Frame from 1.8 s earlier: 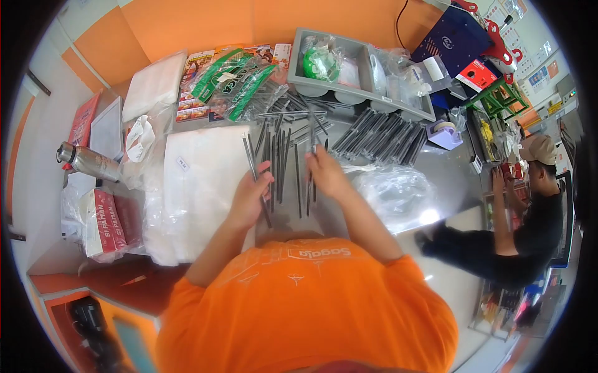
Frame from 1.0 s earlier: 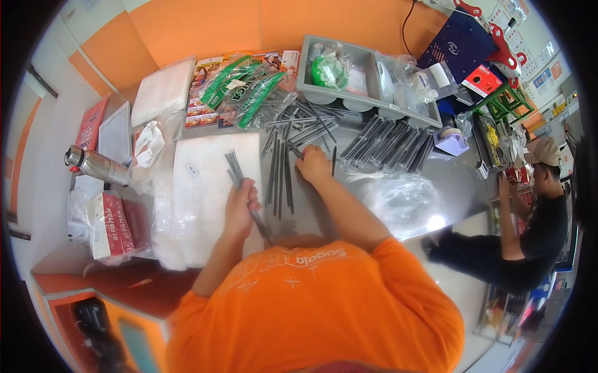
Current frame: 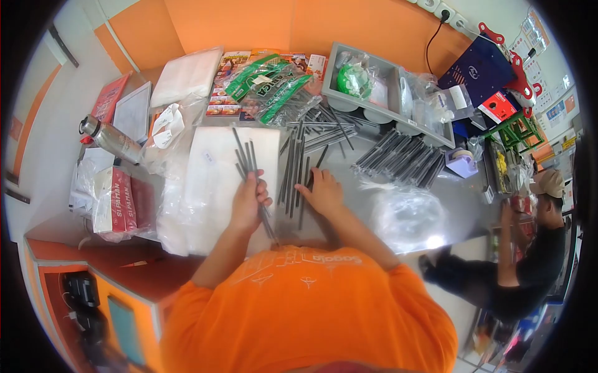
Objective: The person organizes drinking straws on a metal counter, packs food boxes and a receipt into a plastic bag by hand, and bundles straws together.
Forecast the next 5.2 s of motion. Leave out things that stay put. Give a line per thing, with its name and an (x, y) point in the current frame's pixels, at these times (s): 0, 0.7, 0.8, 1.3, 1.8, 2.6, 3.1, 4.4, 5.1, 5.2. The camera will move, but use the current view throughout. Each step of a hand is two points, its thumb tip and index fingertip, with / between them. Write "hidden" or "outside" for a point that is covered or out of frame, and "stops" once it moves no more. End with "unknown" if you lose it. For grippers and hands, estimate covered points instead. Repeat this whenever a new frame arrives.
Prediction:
bundle of wrapped black straws: (255, 188) (255, 187) (261, 184) (295, 185) (260, 181) (261, 183) (243, 194) (246, 192) (237, 197) (234, 200)
single black straw: (321, 158) (326, 153) (331, 153) (319, 164) (342, 170) stops
left hand: (252, 172)/(264, 173) (256, 173)/(265, 172) (265, 172)/(271, 170) (308, 180)/(309, 177) (259, 167)/(264, 167) (263, 168)/(271, 173) (240, 180)/(249, 183) (250, 183)/(255, 180) (232, 183)/(236, 182) (231, 187)/(234, 184)
right hand: (305, 184)/(315, 164) (326, 170)/(323, 171) (329, 171)/(325, 169) (315, 184)/(308, 181) (349, 170)/(358, 159) (310, 163)/(311, 160) (308, 168)/(314, 161) (313, 160)/(317, 148) (300, 174)/(308, 167) (313, 175)/(319, 166)

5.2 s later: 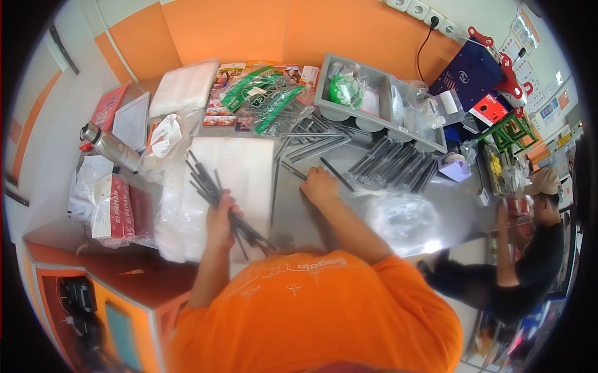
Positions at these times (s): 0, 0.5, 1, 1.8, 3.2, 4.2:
bundle of wrapped black straws: (229, 207) (245, 197) (254, 204) (265, 215) (244, 201) (230, 199)
left hand: (227, 195)/(229, 192) (253, 186)/(250, 181) (257, 191)/(261, 189) (275, 220)/(277, 214) (250, 194)/(256, 186) (241, 196)/(243, 186)
right hand: (306, 183)/(312, 174) (296, 198)/(299, 187) (306, 153)/(303, 155) (265, 173)/(255, 153) (307, 189)/(309, 181) (260, 162)/(259, 162)

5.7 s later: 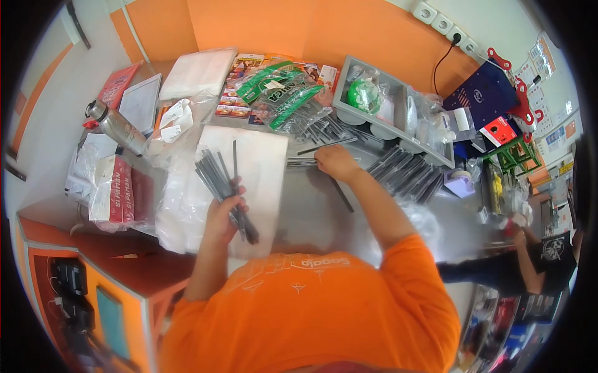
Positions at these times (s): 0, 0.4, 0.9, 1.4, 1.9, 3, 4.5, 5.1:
bundle of wrapped black straws: (227, 196) (240, 183) (249, 180) (258, 190) (295, 204) (436, 284) (453, 254) (462, 239)
purple tape dispenser: (460, 184) (460, 184) (460, 184) (460, 184) (460, 184) (460, 184) (458, 182) (471, 202)
left hand: (238, 198)/(237, 180) (254, 177)/(248, 167) (262, 178)/(256, 166) (270, 192)/(265, 180) (305, 204)/(305, 192) (419, 307)/(421, 293) (458, 266)/(454, 261) (461, 248)/(455, 242)
right hand: (322, 164)/(319, 158) (316, 155)/(312, 145) (303, 145)/(307, 136) (321, 156)/(321, 153) (301, 177)/(303, 173) (443, 282)/(461, 249) (462, 195)/(463, 181) (469, 214)/(475, 211)

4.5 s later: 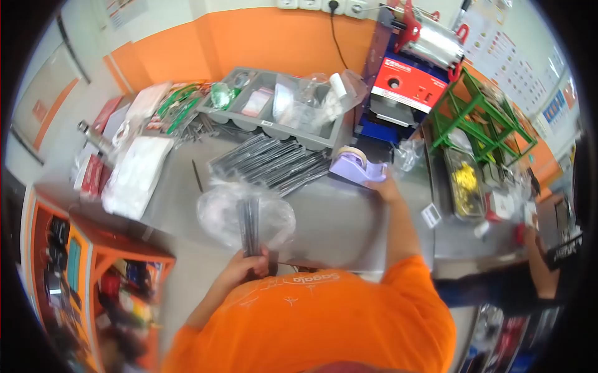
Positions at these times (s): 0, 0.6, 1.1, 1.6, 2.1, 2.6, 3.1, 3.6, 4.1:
bundle of wrapped black straws: (249, 238) (339, 239) (376, 254) (369, 275) (367, 264) (366, 242) (379, 242) (381, 244) (375, 246)
purple tape dispenser: (358, 167) (377, 191) (374, 196) stops
left hand: (265, 260)/(264, 253) (332, 251)/(322, 241) (358, 260)/(358, 251) (366, 287)/(367, 267) (356, 277)/(358, 261) (359, 251)/(365, 235) (371, 259)/(373, 253) (374, 259)/(374, 258) (365, 260)/(365, 256)
right hand: (366, 183)/(374, 167) (374, 209)/(394, 207) (376, 261)/(383, 238) (391, 261)/(382, 261) (385, 251)/(381, 250) (385, 205)/(382, 207) (377, 252)/(375, 249) (381, 236)/(385, 231) (384, 225)/(387, 223)

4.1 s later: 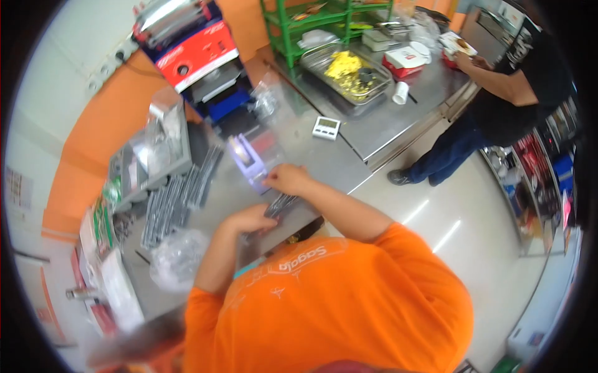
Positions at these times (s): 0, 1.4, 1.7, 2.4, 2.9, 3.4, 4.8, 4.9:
bundle of wrapped black straws: (276, 207) (254, 240) (246, 234) (158, 212) hidden hidden hidden hidden
red and white food box: (406, 61) (406, 61) (406, 61) (406, 61) (406, 61) (406, 61) (255, 217) (254, 217)
left hand: (275, 226)/(275, 222) (254, 255)/(245, 232) (235, 247)/(233, 242) (171, 284)/(158, 278) (141, 248)/(139, 245) (196, 274)/(197, 262) (241, 254)/(233, 231) (239, 254)/(232, 232)
right hand: (268, 183)/(274, 178) (265, 239)/(264, 233) (248, 229)/(251, 218) (159, 205)/(146, 200) (236, 226)/(232, 221) (262, 239)/(264, 237) (268, 237)/(256, 228) (258, 198)/(257, 185)

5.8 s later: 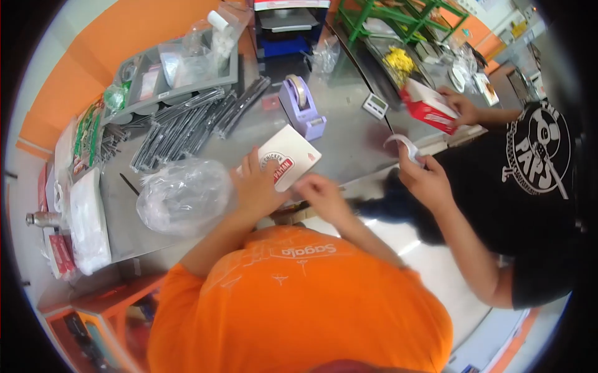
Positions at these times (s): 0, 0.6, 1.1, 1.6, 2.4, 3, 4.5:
red and white food box: (281, 159) (284, 164) (267, 160) (265, 159) (265, 159) hidden (264, 155)
red and white food box: (430, 105) (430, 105) (430, 105) (430, 105) hidden hidden (354, 168)
white paper receipt: (403, 145) (403, 145) (403, 145) (403, 145) (403, 145) (295, 226) (251, 121)
left hand: (287, 194)/(275, 167) (281, 195)/(271, 167) (263, 193)/(257, 163) (342, 185)/(353, 162) (320, 194)/(324, 176) (317, 192)/(320, 176) (276, 179)/(271, 145)
right hand: (300, 185)/(300, 189) (284, 189)/(296, 198) (328, 191)/(334, 193) (353, 166)/(386, 157) (324, 230)/(328, 230) (305, 229)/(308, 227) (371, 193)/(356, 157)

